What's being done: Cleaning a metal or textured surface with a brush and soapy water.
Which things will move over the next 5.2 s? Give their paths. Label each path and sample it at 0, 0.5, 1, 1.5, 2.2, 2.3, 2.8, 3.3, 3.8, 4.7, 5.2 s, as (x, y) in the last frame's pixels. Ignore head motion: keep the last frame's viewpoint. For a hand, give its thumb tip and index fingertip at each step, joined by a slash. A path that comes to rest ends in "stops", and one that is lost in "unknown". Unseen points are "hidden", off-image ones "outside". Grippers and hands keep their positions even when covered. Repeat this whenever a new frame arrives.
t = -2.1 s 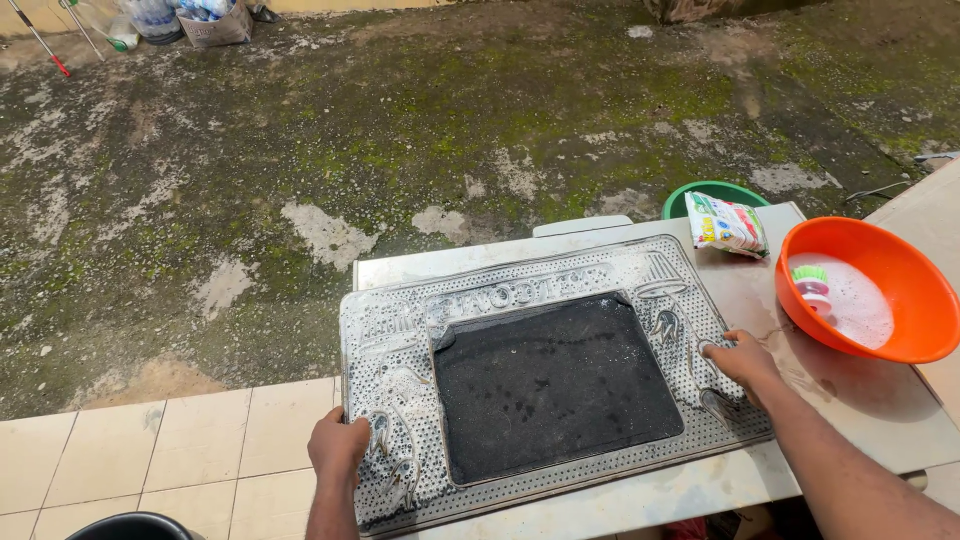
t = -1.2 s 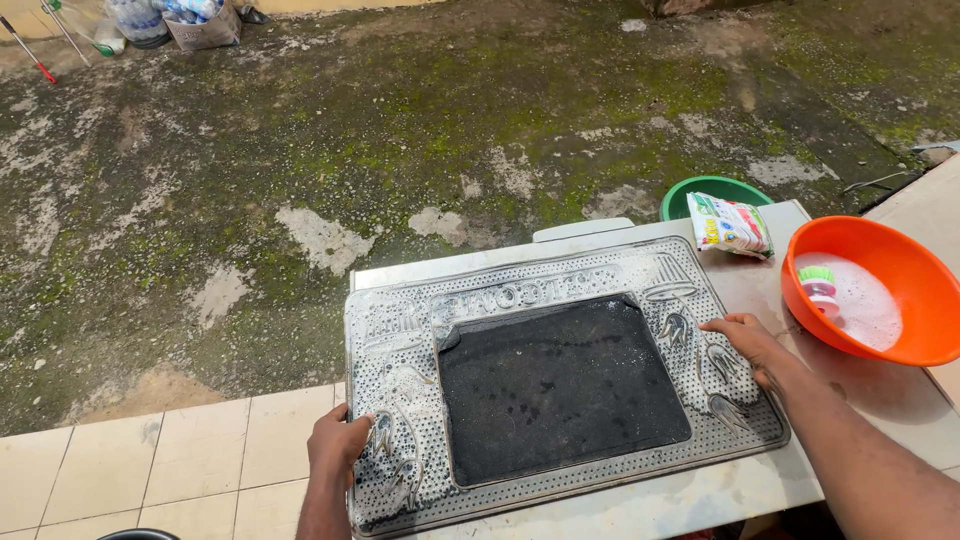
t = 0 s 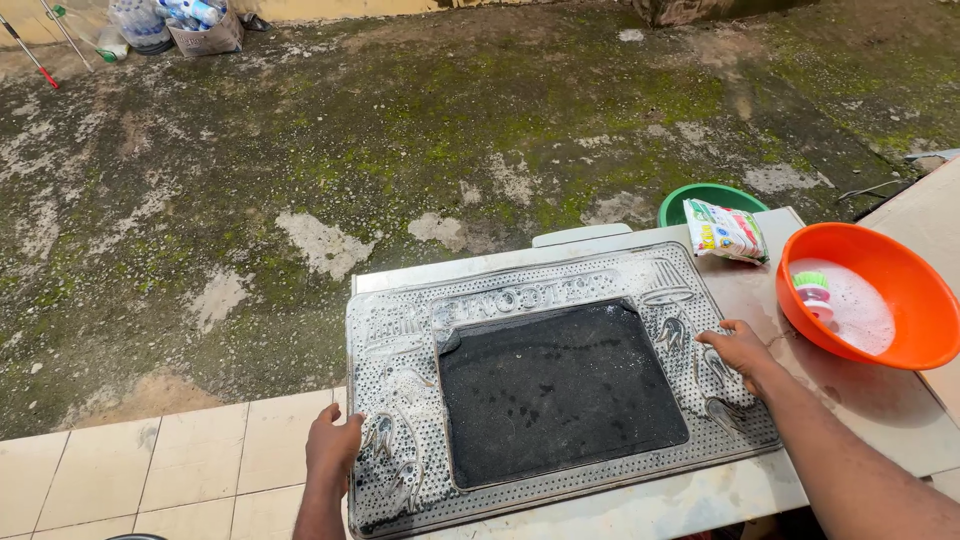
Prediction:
grey welcome mat with black centre: (558, 388) (551, 355) stops
scrub brush with green bristles: (814, 294) (814, 294) (814, 294) (814, 294) (814, 294) (814, 294) (804, 272) (809, 269) (848, 238) (663, 215) (568, 233)
left hand: (360, 416)/(334, 408) (307, 354)/(283, 355) (309, 249)/(324, 247) (533, 133)/(521, 141) (794, 120)/(760, 140) (796, 122)/(759, 142) (756, 128)/(720, 145) (688, 135)/(658, 149) (631, 137)/(608, 151) (429, 203)/(435, 207) (324, 205)/(348, 211)
right hand: (698, 339)/(721, 326) (708, 293)/(714, 277) (804, 260)/(802, 248) (945, 260)/(942, 249) (871, 277)/(859, 272) (840, 278)/(830, 273) (766, 298)/(797, 274) (785, 288)/(792, 273) (859, 230)/(845, 246) (665, 198)/(642, 216) (578, 220)/(555, 243)

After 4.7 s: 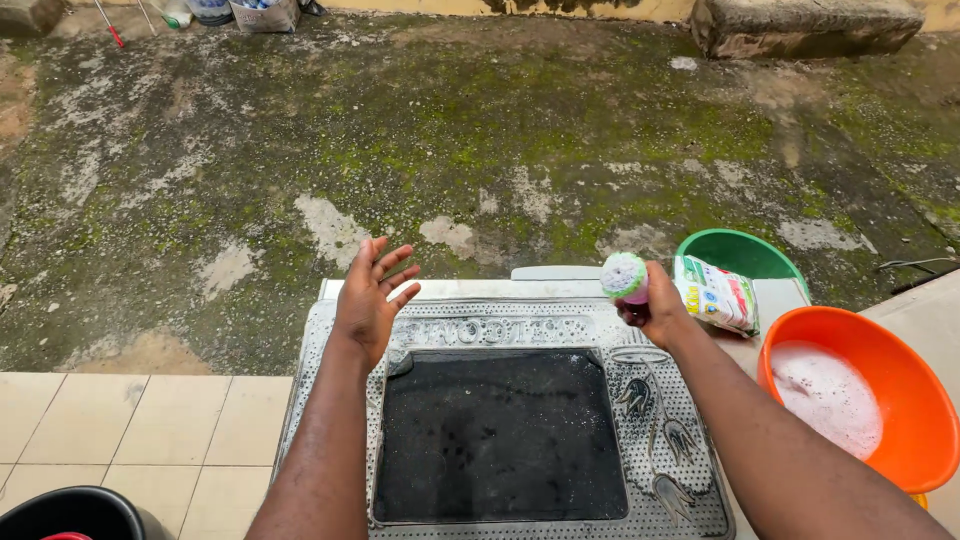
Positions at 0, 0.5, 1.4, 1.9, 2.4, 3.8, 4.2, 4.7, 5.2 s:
scrub brush with green bristles: (627, 285) (530, 292) (366, 342) (376, 346) (357, 349) (460, 316) (569, 321) (480, 324) (596, 320)
left hand: (364, 243)/(385, 241) (259, 230)/(298, 233) (140, 286)/(195, 285) (148, 252)/(202, 251) (124, 251)/(180, 252) (240, 223)/(286, 225) (279, 229)/(314, 233) (343, 220)/(366, 226) (385, 226)/(408, 232)
right hand: (643, 261)/(616, 275) (543, 272)/(516, 292) (371, 349)/(377, 334) (389, 361)/(390, 343) (366, 359)/(372, 339) (458, 329)/(466, 305) (562, 331)/(579, 313) (477, 339)/(480, 313) (585, 328)/(602, 310)

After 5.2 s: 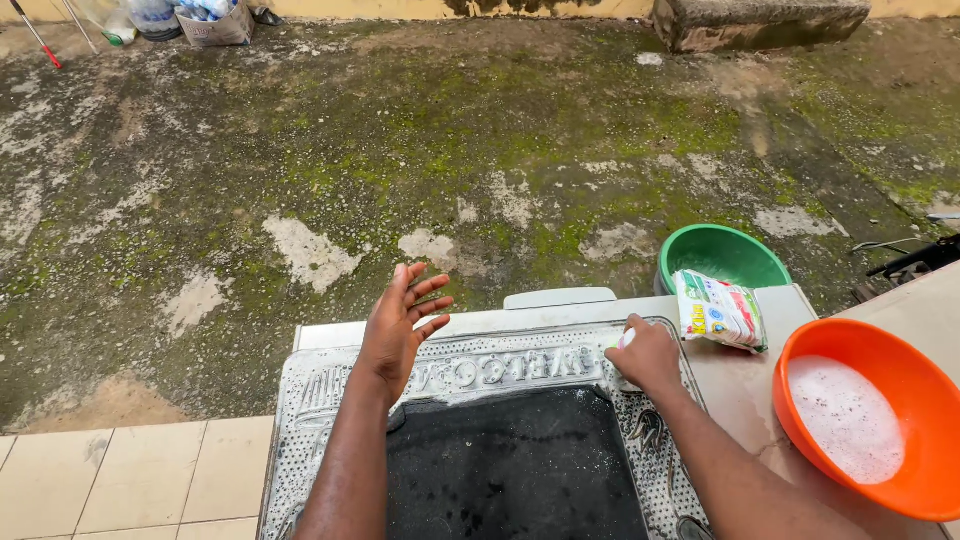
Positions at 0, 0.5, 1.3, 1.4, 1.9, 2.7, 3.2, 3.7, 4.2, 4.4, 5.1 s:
scrub brush with green bristles: (626, 343) (632, 330) (604, 332) (616, 335) (395, 366) (384, 388) (407, 368) (368, 393) (371, 418) (354, 444) (390, 517)
left hand: (400, 267)/(422, 267) (452, 259)/(465, 260) (331, 274)/(359, 271) (312, 278)/(346, 273) (120, 319)/(193, 303) (79, 338)/(158, 322) (87, 357)/(165, 339) (71, 331)/(161, 313) (70, 334)/(161, 316) (93, 335)/(179, 318) (126, 396)/(210, 365)
right hand: (612, 351)/(628, 330) (627, 338)/(629, 313) (591, 343)/(604, 319) (601, 342)/(618, 325) (388, 372)/(394, 347) (374, 399)/(386, 382) (398, 376)/(407, 357) (359, 407)/(367, 377) (370, 442)/(369, 421) (342, 452)/(353, 417) outside/(377, 509)

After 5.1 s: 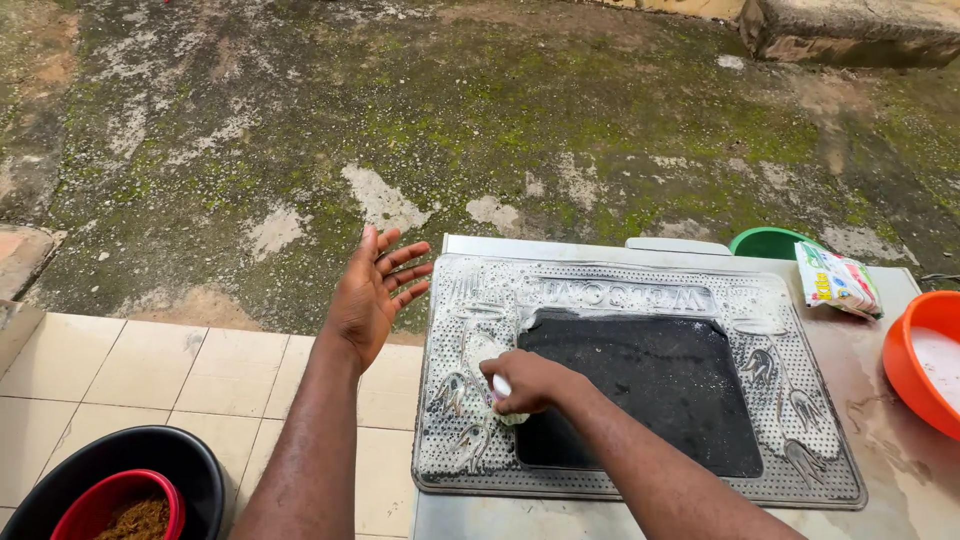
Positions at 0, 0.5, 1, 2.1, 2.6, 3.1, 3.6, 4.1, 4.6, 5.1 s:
scrub brush with green bristles: (504, 396) (498, 442) (440, 437) (589, 470) (547, 455) (513, 450) (619, 453) (490, 448) (610, 457) (648, 438)
left hand: (366, 229)/(398, 231) (400, 282)/(424, 274) (363, 246)/(403, 246) (430, 269)/(463, 267) (418, 285)/(448, 278) (388, 279)/(427, 272) (386, 276)/(387, 233) (379, 263)/(389, 240) (418, 238)/(416, 227) (472, 189)/(466, 184)
right hand: (497, 413)/(492, 389) (499, 447)/(492, 431) (434, 436)/(440, 409) (580, 481)/(587, 459) (543, 470)/(550, 437) (499, 465)/(506, 438) (607, 457)/(621, 439) (483, 463)/(497, 432) (601, 466)/(612, 442) (639, 444)/(654, 423)

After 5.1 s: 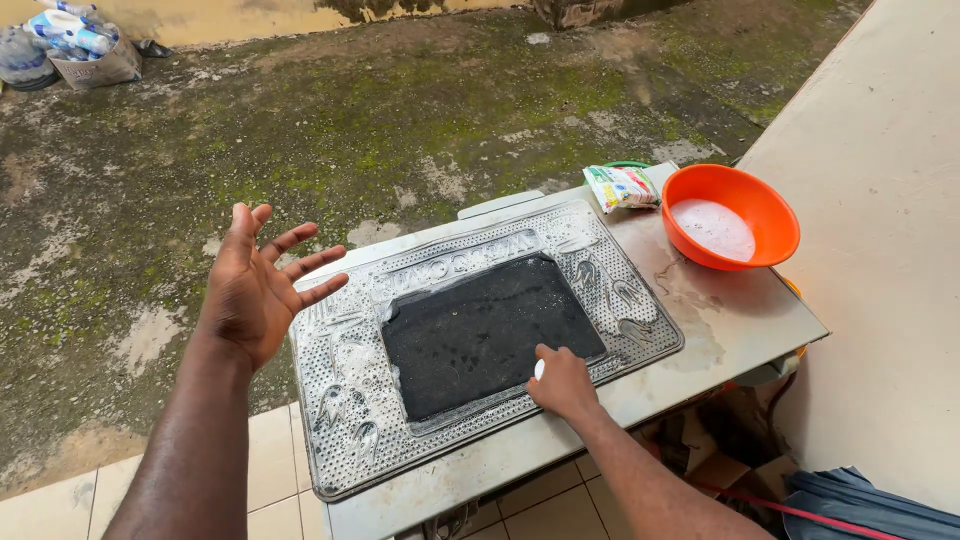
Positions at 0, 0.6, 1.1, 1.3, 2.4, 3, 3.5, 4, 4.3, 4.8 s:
scrub brush with green bristles: (538, 372) (622, 353) (571, 357) (633, 331) (608, 300) (714, 240) (678, 253) (718, 232) (723, 223) (628, 217)
left hand: (238, 206)/(261, 209) (322, 152)/(331, 166) (414, 133)/(406, 147) (418, 125)/(407, 140) (403, 115)/(399, 136) (468, 113)/(451, 132) (469, 105)/(452, 127) (438, 106)/(431, 125) (434, 107)/(426, 125) (400, 96)/(439, 115)
right hand: (533, 380)/(540, 358) (612, 361)/(620, 345) (572, 359)/(571, 339) (619, 337)/(626, 322) (596, 301)/(605, 291) (703, 247)/(712, 231) (679, 237)/(681, 245) (736, 217)/(718, 224) (741, 207)/(722, 219) (637, 199)/(632, 200)

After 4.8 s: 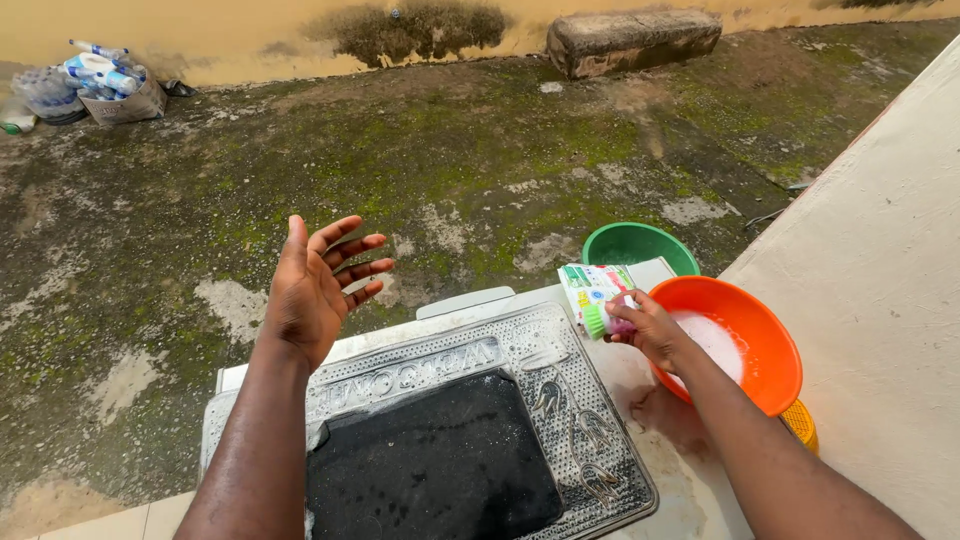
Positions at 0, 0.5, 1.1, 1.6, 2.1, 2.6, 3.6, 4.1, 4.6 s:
scrub brush with green bristles: (607, 318) (527, 384) (569, 389) (558, 393) (576, 426) (574, 437) (597, 466) (571, 478) (558, 488)
left hand: (291, 218)/(361, 223) (186, 296)/(263, 296) (159, 282)/(242, 289) (200, 308)/(279, 306) (298, 337)/(354, 321) (318, 348)/(373, 330) (289, 341)/(356, 337) (291, 352)/(356, 347) (311, 364)/(372, 348)
right hand: (618, 299)/(615, 297) (522, 381)/(528, 365) (554, 397)/(565, 380) (557, 389)/(568, 368) (552, 430)/(554, 410) (562, 445)/(563, 421) (582, 467)/(597, 434) (560, 482)/(572, 457) (556, 493)/(558, 464)

